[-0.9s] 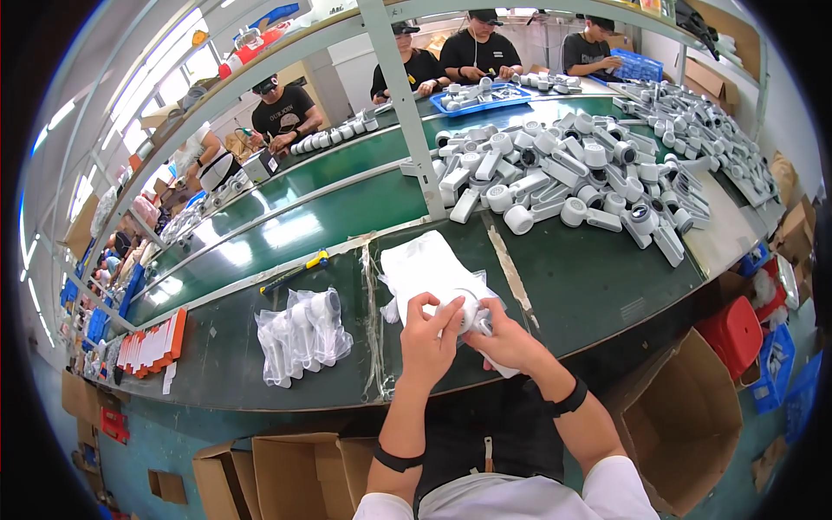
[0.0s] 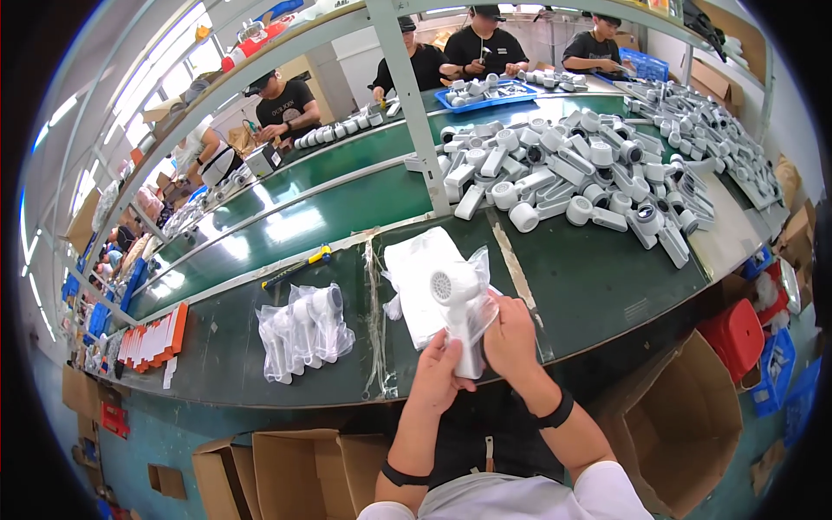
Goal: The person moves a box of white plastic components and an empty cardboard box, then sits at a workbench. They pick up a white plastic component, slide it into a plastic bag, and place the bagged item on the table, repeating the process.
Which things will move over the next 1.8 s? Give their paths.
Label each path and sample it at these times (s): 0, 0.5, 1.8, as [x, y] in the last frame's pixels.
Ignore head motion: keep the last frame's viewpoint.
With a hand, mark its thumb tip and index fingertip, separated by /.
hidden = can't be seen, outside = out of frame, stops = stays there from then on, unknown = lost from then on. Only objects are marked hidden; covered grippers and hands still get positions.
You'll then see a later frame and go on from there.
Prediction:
white plastic handheld fan body: [460, 312] [334, 328] [264, 354]
clear plastic bag: [468, 316] [351, 330] [266, 357]
left hand: [458, 344]/[461, 325] [362, 364]/[345, 340] [329, 347]/[300, 331]
right hand: [486, 312]/[488, 292] [483, 356]/[476, 348] [489, 356]/[490, 355]

